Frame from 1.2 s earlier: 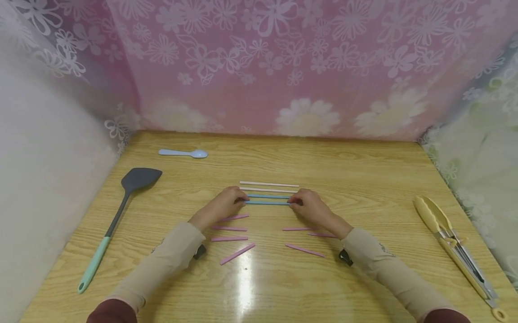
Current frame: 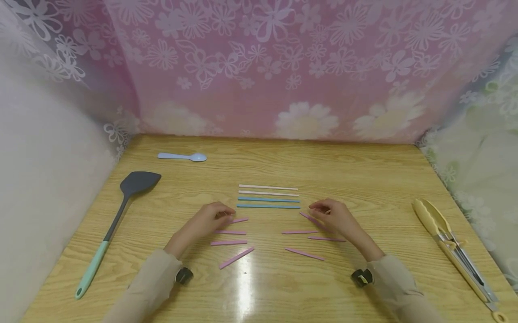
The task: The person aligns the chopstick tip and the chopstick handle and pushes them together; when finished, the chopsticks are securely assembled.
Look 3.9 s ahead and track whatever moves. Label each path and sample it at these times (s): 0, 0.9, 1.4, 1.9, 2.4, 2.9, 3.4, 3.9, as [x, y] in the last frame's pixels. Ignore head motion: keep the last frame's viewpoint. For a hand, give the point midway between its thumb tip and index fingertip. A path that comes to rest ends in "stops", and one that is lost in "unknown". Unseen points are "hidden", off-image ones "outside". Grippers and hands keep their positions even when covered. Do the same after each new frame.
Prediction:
pink chopstick handle: [236, 221] [234, 222] [240, 217] [255, 218] stops
pink chopstick tip: [310, 219] [309, 219] [305, 217] [287, 222] [284, 221] [280, 221] stops
left hand: [240, 216] [239, 223] [247, 217] [260, 219] stops
right hand: [316, 210] [315, 220] [310, 219] [292, 224] [290, 223] stops

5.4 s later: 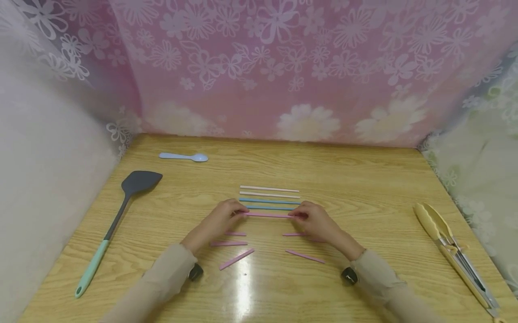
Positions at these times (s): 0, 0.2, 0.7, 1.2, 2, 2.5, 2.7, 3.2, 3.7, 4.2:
pink chopstick handle: [234, 235] [234, 235] [234, 235] [234, 235] [234, 235] [234, 235] [234, 235] [233, 236] [235, 235] [252, 230]
left hand: [253, 215] [252, 214] [252, 215] [252, 214] [251, 213] [245, 222] [244, 228] [241, 234] [243, 233] [259, 229]
right hand: [296, 218] [296, 218] [295, 218] [295, 217] [298, 216] [303, 224] [304, 228] [305, 234] [306, 234] [299, 230]

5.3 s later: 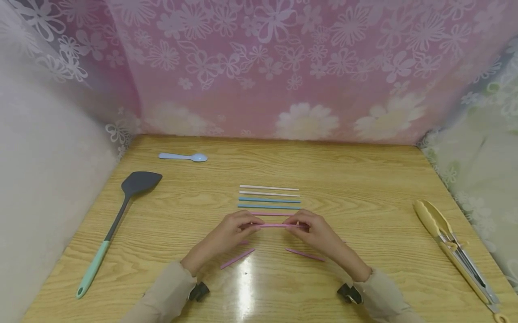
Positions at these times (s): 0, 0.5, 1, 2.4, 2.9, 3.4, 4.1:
left hand: [267, 227] [267, 229] [267, 228] [251, 220] stops

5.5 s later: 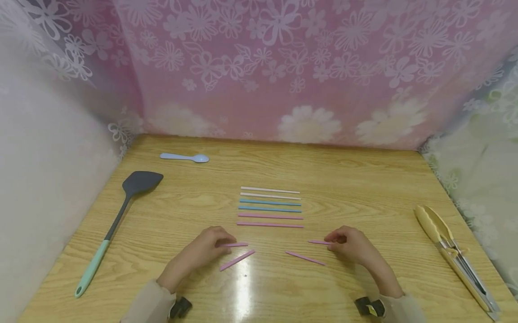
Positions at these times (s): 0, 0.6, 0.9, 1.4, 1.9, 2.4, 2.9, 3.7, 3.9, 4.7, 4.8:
pink chopstick handle: [232, 245] [233, 246] [241, 240] [253, 243] [256, 244] [258, 243] [258, 242] [256, 238] [255, 236] stops
pink chopstick tip: [325, 243] [324, 243] [313, 241] [288, 244] [287, 244] [285, 244] [284, 244] [283, 240] [284, 238] stops
left hand: [239, 245] [239, 246] [247, 241] [259, 244] [260, 245] [262, 245] [262, 243] [258, 237] [254, 234] stops
right hand: [331, 244] [331, 244] [317, 242] [296, 248] [294, 247] [291, 247] [290, 248] [290, 242] [296, 240] [295, 235] [295, 235]

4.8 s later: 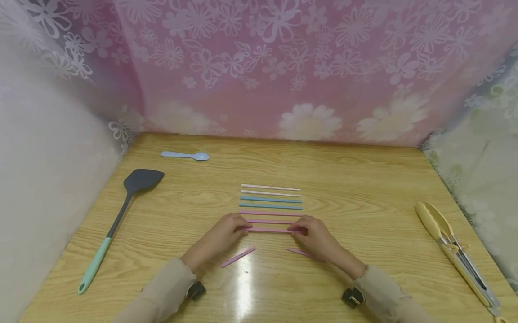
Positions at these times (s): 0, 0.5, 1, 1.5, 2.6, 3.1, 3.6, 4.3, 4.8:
pink chopstick handle: [238, 257] [238, 257] [238, 257] [238, 257] [238, 257] [242, 252] [244, 251] [255, 251] [260, 251]
pink chopstick tip: [301, 253] [301, 253] [301, 253] [301, 253] [301, 253] [304, 251] [304, 251] [295, 251] [290, 253]
left hand: [256, 229] [256, 230] [255, 228] [255, 228] [255, 249] [253, 253] [252, 254] [261, 253] [264, 256]
right hand: [296, 233] [296, 232] [296, 231] [296, 232] [303, 250] [308, 256] [309, 256] [298, 258] [293, 261]

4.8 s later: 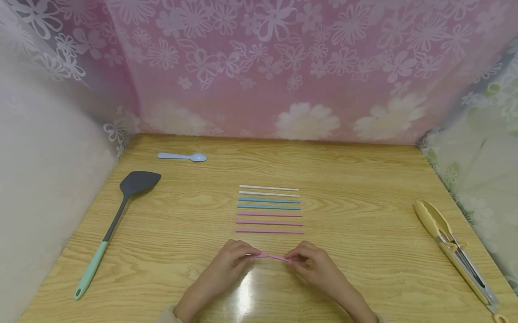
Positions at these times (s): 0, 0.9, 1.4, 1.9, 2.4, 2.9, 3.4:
pink chopstick handle: [257, 256] [263, 256] [266, 255] [260, 251] [257, 242] stops
pink chopstick tip: [286, 259] [286, 257] [287, 257] [286, 253] [285, 244] stops
left hand: [263, 257] [265, 259] [269, 256] [266, 252] [259, 242] stops
right hand: [292, 263] [292, 259] [292, 259] [292, 253] [295, 245] stops

